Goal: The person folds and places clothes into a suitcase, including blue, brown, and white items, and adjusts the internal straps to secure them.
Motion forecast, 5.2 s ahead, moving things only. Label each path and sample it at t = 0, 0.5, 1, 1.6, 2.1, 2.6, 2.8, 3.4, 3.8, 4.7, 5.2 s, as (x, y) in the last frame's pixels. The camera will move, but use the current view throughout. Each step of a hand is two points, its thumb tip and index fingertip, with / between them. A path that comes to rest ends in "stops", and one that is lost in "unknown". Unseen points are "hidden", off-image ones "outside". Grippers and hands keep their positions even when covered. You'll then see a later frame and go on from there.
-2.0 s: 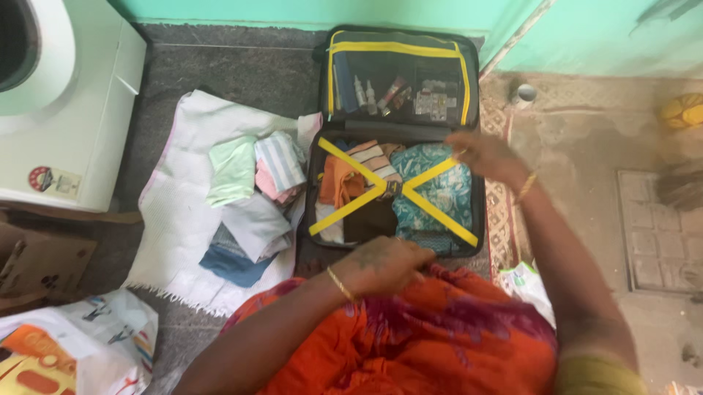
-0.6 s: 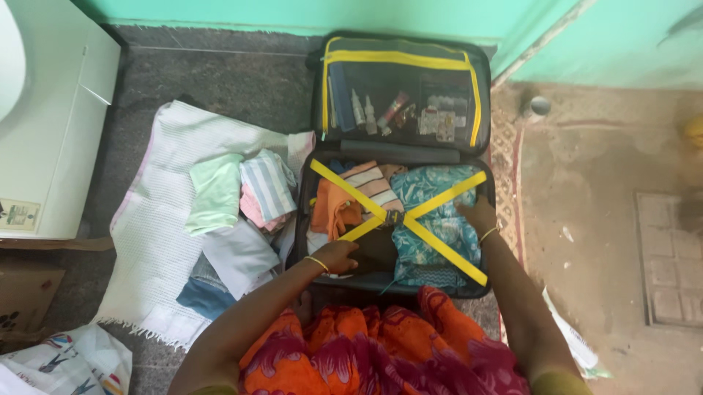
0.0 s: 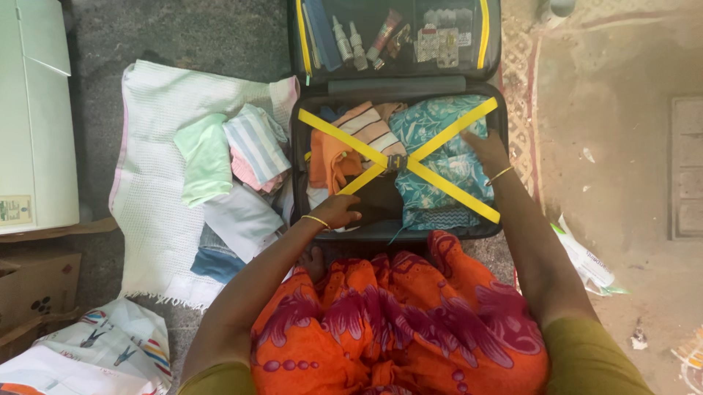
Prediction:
teal floral folded garment: (442, 160) (443, 160) (446, 166) (457, 168) (495, 151) (494, 119) (452, 126) (387, 149) (346, 148) (203, 188) (198, 194)
left hand: (358, 216)/(358, 199) (360, 217)/(359, 197) (360, 216)/(356, 191) (363, 214)/(358, 188) (364, 211)/(358, 186) (380, 185)/(382, 169) (396, 191)/(389, 153) (378, 170)/(395, 159) (347, 153)/(360, 140) (218, 206)/(205, 212) (212, 228)/(218, 237)
right hand: (464, 132)/(475, 124) (464, 138)/(465, 133) (468, 151)/(496, 143) (489, 164)/(511, 156) (533, 142)/(558, 130) (544, 122)/(574, 90) (502, 128)/(526, 90) (440, 144)/(422, 116) (416, 129)/(397, 111) (429, 153)/(421, 148) (470, 134)/(476, 118)

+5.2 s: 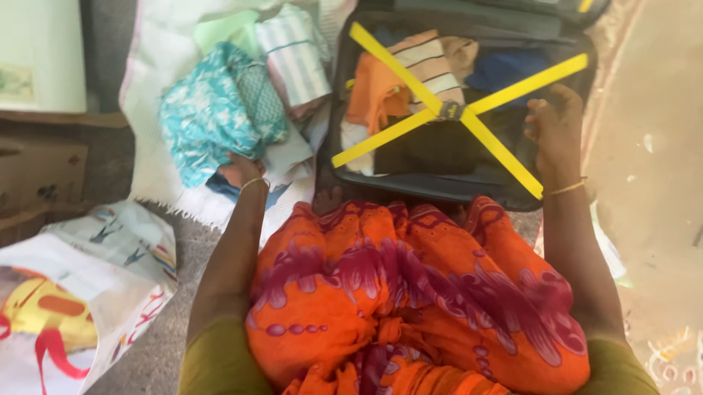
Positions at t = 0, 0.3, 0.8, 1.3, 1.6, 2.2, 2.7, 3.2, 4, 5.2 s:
royal blue folded cloth: (509, 72) (509, 72) (509, 72) (509, 72) (535, 63) (576, 102) (421, 186) (322, 171) (276, 73) (263, 74)
dark brown folded garment: (426, 149) (426, 149) (426, 149) (426, 149) (426, 149) (426, 149) (426, 149) (426, 149) (426, 149) (440, 164)
left hand: (230, 153)/(235, 163) (276, 129)/(247, 143) (398, 138)/(399, 125) (408, 157)/(414, 151) (407, 157)/(413, 152) (405, 151)/(410, 148) (417, 164)/(427, 127) (373, 137)/(366, 105) (290, 96)/(257, 88) (410, 143)/(405, 136)
right hand: (542, 104)/(553, 86) (533, 116)/(546, 104) (524, 110)/(523, 108) (520, 91)/(525, 95) (511, 87)/(536, 81) (548, 121)/(564, 107) (477, 167)/(469, 133) (448, 155)/(443, 123) (504, 138)/(513, 119) (473, 159)/(471, 154)

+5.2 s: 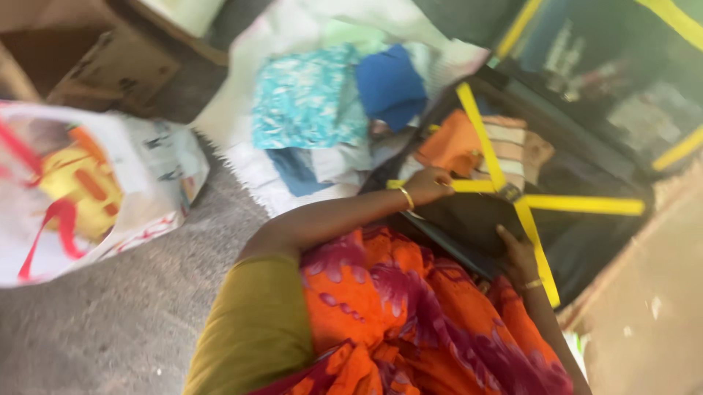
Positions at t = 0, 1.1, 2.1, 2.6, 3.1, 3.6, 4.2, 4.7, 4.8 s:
dark brown folded garment: (472, 219) (484, 221) (429, 92) (352, 84) (374, 84) stops
white folded cloth: (411, 169) (411, 169) (411, 169) (411, 169) (411, 169) (411, 169) (439, 186) stops
left hand: (454, 190)/(450, 183) (448, 257)/(489, 219) (417, 89)/(418, 75) (354, 129)/(368, 99) (418, 148)/(417, 108) (415, 181)/(434, 149) (421, 192)/(433, 155) stops
right hand: (502, 229)/(500, 224) (502, 244)/(492, 242) (527, 227)/(529, 207) (506, 224)/(511, 206) (489, 217)/(495, 202) (463, 205)/(463, 199) (441, 195)/(448, 184) (435, 193)/(450, 175) (434, 195)/(444, 182)

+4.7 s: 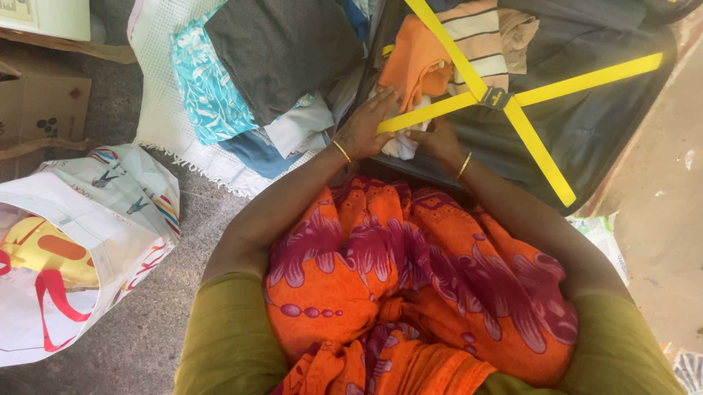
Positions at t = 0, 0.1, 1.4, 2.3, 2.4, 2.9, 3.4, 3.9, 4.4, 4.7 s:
white folded cloth: (404, 138) (406, 139) (451, 150) (472, 133) (480, 126) (483, 143) (456, 104) (469, 145) (459, 120) (432, 104)
left hand: (392, 137)/(395, 92) (392, 135)/(395, 91) (386, 130)/(388, 91) (375, 65)/(434, 58) (376, 78)/(427, 59) (425, 116)/(457, 97) (402, 87)/(434, 66) (428, 116)/(453, 102) (453, 125)/(463, 82) (409, 71)/(438, 57)
right hand: (410, 134)/(422, 106) (410, 134)/(419, 114) (470, 153)/(463, 129) (492, 160)/(487, 121) (494, 151)/(493, 117) (573, 112)/(510, 84) (444, 156)/(432, 149) (468, 146)/(474, 142) (433, 171)/(426, 163) (462, 149)/(486, 121)

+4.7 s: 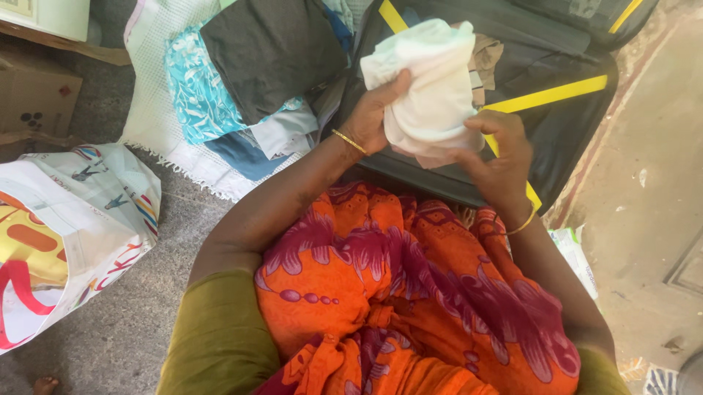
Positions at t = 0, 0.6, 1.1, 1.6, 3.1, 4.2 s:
white folded cloth: (426, 92) (407, 73) (400, 58) (315, 18) (261, 62) (261, 62)
orange folded cloth: (399, 75) (399, 75) (399, 75) (399, 75) (402, 86) (423, 105)
left hand: (403, 76)/(429, 67) (376, 53)/(411, 43) (387, 53)/(413, 44) (326, 25)/(316, 0) (372, 103)/(377, 69) (401, 117)/(414, 97)
right hand: (449, 146)/(471, 121) (449, 145)/(470, 118) (448, 147)/(457, 123) (451, 156)/(458, 126) (428, 96)/(414, 79) (461, 94)/(465, 83)

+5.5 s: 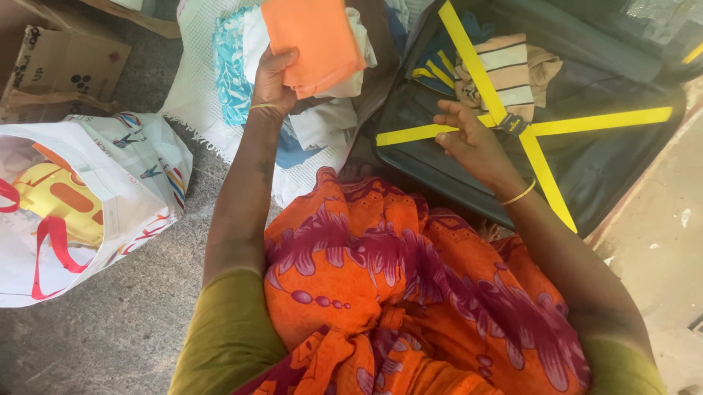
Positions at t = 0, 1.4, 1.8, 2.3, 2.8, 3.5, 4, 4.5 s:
peach and white striped cloth: (498, 77) (493, 76) (493, 79) (543, 63) (483, 105) (318, 42) (298, 57) (295, 62)
left hand: (296, 55)/(301, 29) (413, 174)/(429, 129) (407, 167)/(422, 126) (411, 166)/(422, 123) (462, 135)/(464, 112) (292, 46)/(300, 34) (293, 65)/(260, 57) (404, 98)/(390, 54)
right hand: (441, 138)/(442, 106) (512, 99)/(529, 83) (498, 101)/(508, 83) (548, 86)/(573, 70) (497, 122)/(508, 78) (488, 119)/(492, 95) (496, 119)/(506, 95) (543, 83)/(539, 82)

